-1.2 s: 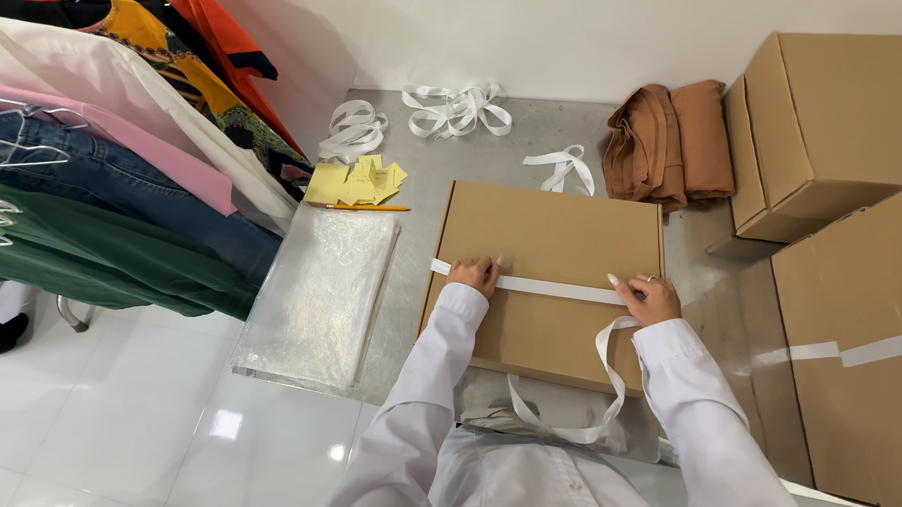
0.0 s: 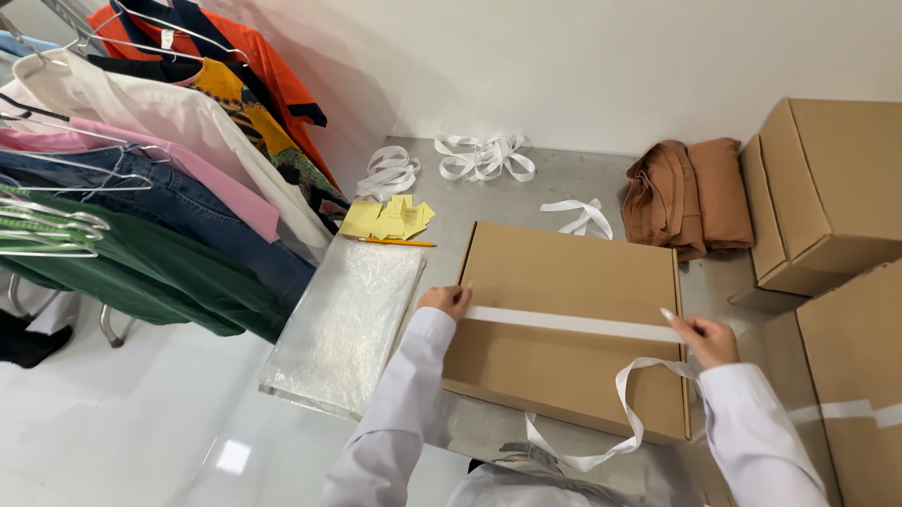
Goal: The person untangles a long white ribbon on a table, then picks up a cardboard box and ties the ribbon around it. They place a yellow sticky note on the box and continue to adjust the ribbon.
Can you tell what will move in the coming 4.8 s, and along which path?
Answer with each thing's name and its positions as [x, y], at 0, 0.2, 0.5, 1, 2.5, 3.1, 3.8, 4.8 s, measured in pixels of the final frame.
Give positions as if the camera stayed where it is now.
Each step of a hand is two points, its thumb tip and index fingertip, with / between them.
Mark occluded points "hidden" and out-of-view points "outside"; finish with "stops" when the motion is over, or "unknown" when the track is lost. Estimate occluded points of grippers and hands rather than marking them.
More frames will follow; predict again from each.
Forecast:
long white ribbon: [620, 332] [605, 358] [602, 372] [605, 405] [625, 441] [619, 446] [711, 396] [729, 431]
flat brown cardboard box: [567, 321] [567, 321] [567, 321] [567, 321] [567, 321] [565, 317] [561, 308] [557, 300]
left hand: [469, 290]/[463, 301] [452, 308]/[440, 330] [439, 329]/[436, 339] [456, 389]/[433, 392] [631, 421]/[631, 439] [570, 369]/[553, 390] [562, 355]/[551, 386] [650, 377]/[645, 382]
right hand: [668, 321]/[677, 339] [671, 346]/[674, 362] [667, 367]/[671, 371] [683, 400]/[684, 399] [617, 423]/[611, 419] [649, 407]/[648, 399] [703, 415]/[736, 384] [721, 403]/[730, 395]

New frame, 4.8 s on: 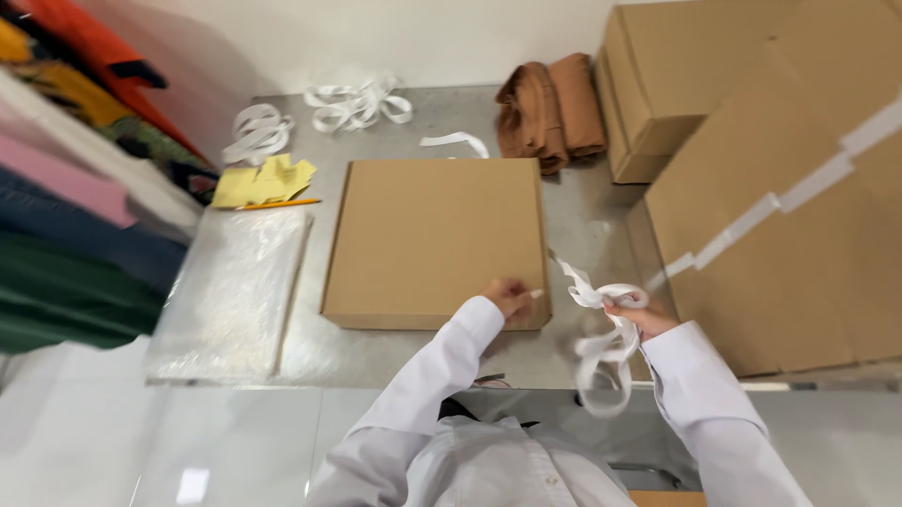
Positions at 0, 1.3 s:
long white ribbon: [606, 324] [556, 284]
left hand: [536, 294]/[534, 300] [530, 225]/[541, 220]
right hand: [596, 302]/[605, 294] [554, 289]/[548, 270]

